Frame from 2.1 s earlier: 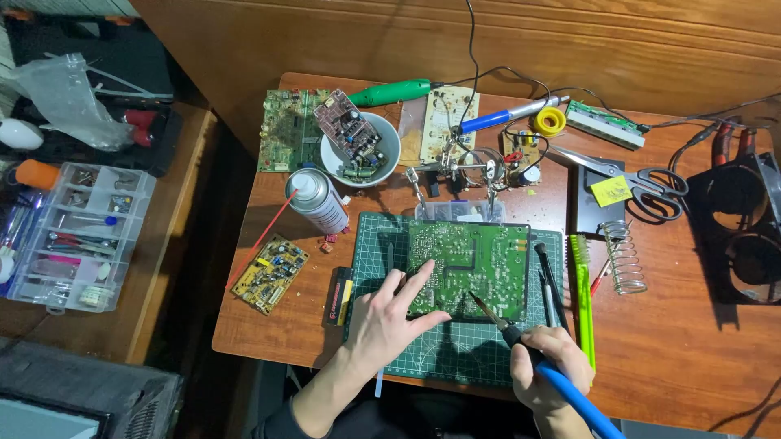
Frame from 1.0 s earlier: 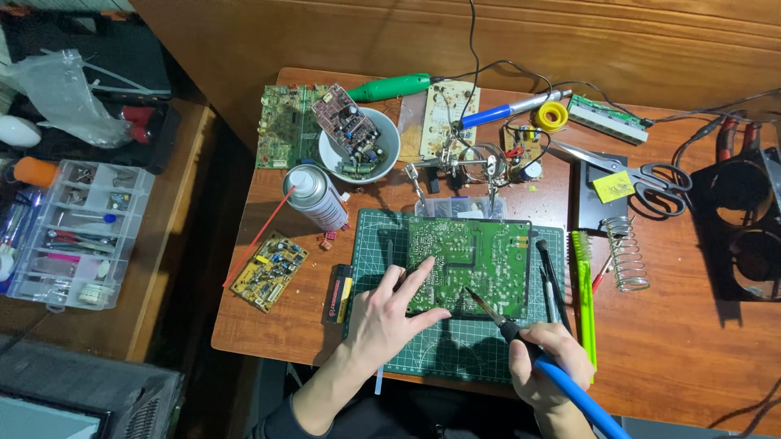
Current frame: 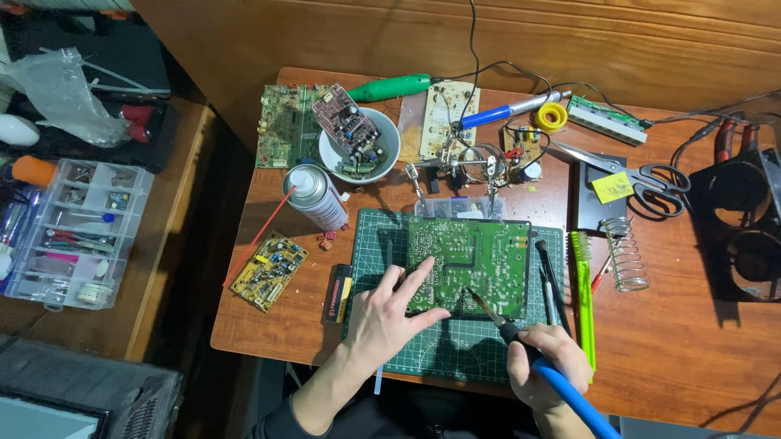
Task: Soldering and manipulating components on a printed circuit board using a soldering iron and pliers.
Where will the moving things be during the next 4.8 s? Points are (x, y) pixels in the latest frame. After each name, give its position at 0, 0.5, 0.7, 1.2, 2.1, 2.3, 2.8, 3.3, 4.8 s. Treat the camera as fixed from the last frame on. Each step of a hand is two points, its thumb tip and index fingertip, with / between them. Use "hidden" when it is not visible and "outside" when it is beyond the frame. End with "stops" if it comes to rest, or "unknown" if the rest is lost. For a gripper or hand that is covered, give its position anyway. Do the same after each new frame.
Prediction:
right hand: (517, 343)/(526, 337) (512, 343)/(518, 338) (508, 343)/(513, 336) (513, 346)/(520, 340) (505, 348)/(511, 339) stops

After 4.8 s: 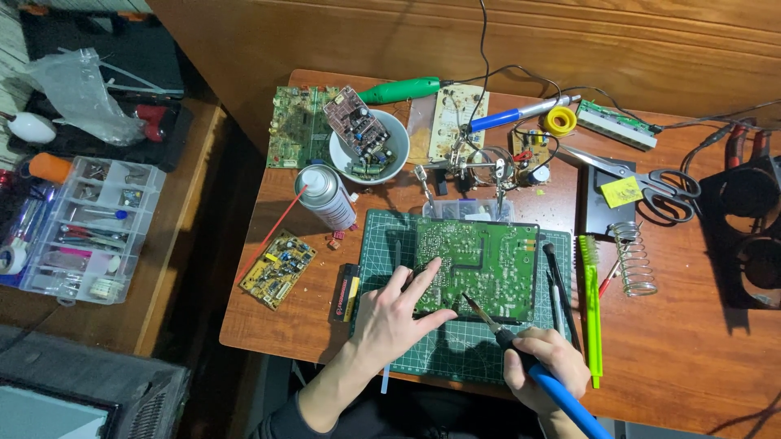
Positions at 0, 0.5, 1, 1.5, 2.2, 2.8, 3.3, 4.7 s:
blue soldering iron with black grip: (536, 368) (535, 368) (535, 367) (537, 365) (536, 365) (539, 366) (547, 358) (561, 377)
left hand: (454, 316)/(437, 259) (454, 316)/(437, 259) (455, 316)/(437, 260) (454, 316)/(436, 260) (455, 316)/(437, 260) (455, 316)/(436, 260) (454, 317)/(434, 260) (448, 304)/(419, 315)
right hand: (511, 349)/(516, 343) (510, 350)/(515, 343) (511, 346)/(514, 341) (513, 346)/(517, 341) (511, 345)/(516, 341) (515, 347)/(520, 341) (524, 342)/(536, 334) (547, 359)/(552, 352)

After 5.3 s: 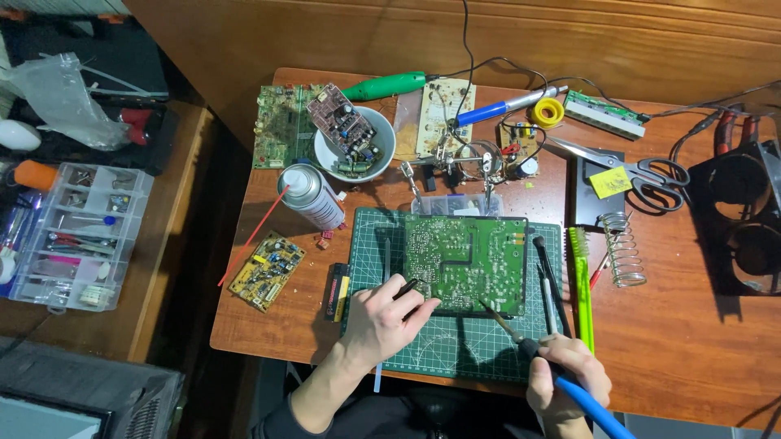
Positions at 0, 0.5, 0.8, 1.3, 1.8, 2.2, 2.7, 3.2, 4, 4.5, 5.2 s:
blue soldering iron with black grip: (556, 376) (559, 378) (557, 380) (557, 383) (558, 386) (556, 386) (557, 387) (559, 385) (565, 382) stops
small black pliers: (406, 288) (406, 286) (404, 285) (404, 284) (404, 285) (393, 281) stops
left hand: (439, 301)/(415, 309) (439, 300)/(417, 307) (439, 302)/(417, 307) (438, 302)/(416, 308) (439, 304)/(417, 306) (437, 300)/(422, 281) (437, 299)/(422, 279) (431, 296)/(420, 280) (435, 295)/(423, 288) stops

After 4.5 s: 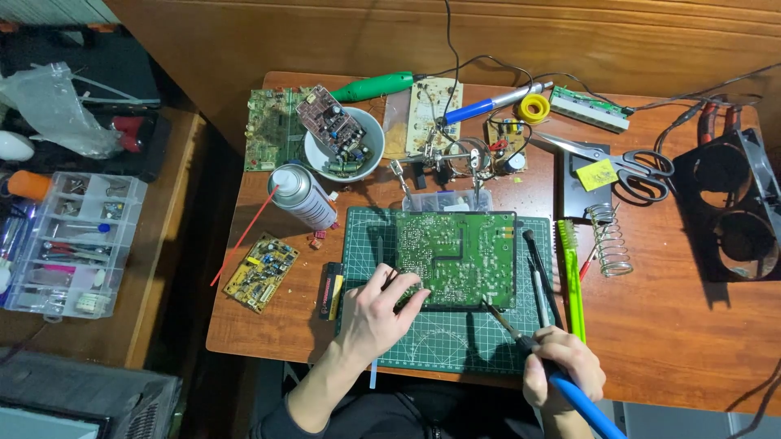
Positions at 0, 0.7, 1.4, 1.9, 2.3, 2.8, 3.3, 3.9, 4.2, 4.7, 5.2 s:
blue soldering iron with black grip: (554, 374) (559, 378) (558, 380) (553, 379) (548, 381) (553, 381) (575, 356) (543, 332) (542, 321) (553, 320) (553, 321)
right hand: (535, 354)/(538, 351) (543, 357)/(544, 354) (544, 360)/(544, 360) (538, 361)/(538, 359) (532, 361)/(531, 362) (538, 364)/(537, 363) (556, 337)/(555, 331) (522, 324)/(528, 308) (526, 317)/(524, 304) (568, 321)/(532, 296) (538, 316)/(537, 293)

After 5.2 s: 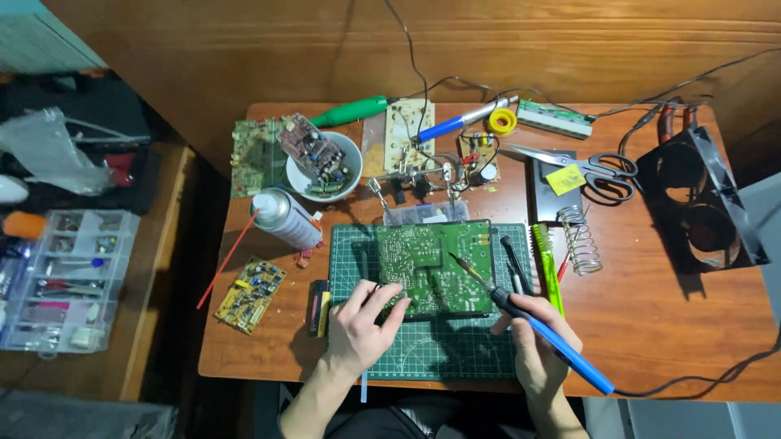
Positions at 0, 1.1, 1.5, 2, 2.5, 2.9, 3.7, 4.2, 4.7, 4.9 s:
blue soldering iron with black grip: (531, 322) (540, 352) (538, 354) (552, 339) (541, 314) (537, 313) (536, 321) (528, 331) (510, 328) (507, 327)
right hand: (517, 318)/(514, 295) (528, 340)/(521, 330) (527, 340)/(520, 331) (540, 332)/(540, 316) (590, 338)/(530, 296) (581, 333)/(525, 296) (552, 326)/(525, 299) (513, 319)/(515, 306) (494, 318)/(498, 305) (490, 317)/(495, 304)

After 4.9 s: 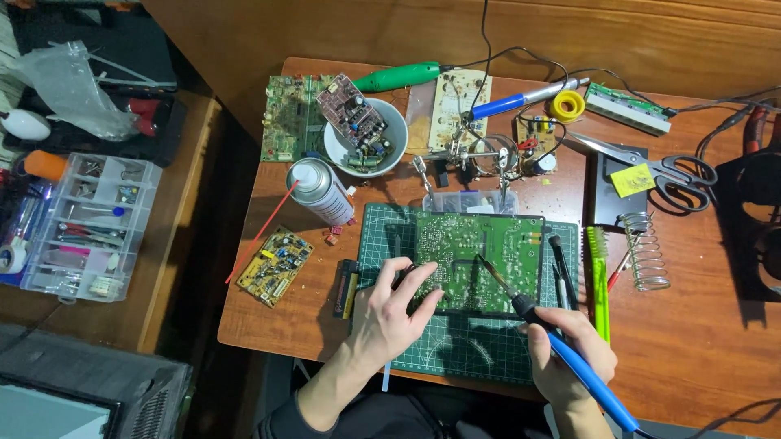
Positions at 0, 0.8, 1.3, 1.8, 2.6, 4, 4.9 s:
blue soldering iron with black grip: (553, 338) (535, 337) (536, 340) (543, 342) (553, 340) (563, 359) (549, 361)
translucent glue stick: (393, 315) (393, 315) (393, 315) (393, 315) (393, 315) (393, 315) (381, 286)
left hand: (439, 292)/(432, 267) (440, 292)/(433, 264) (440, 293)/(431, 263) (441, 294)/(431, 267) (443, 295)/(429, 260) (387, 305)/(404, 282) (401, 299)/(418, 277)
right hand: (535, 326)/(541, 311) (513, 334)/(523, 313) (512, 338)/(524, 315) (520, 337)/(532, 315) (539, 335)/(545, 313) (552, 347)/(551, 330) (533, 349)/(526, 335)

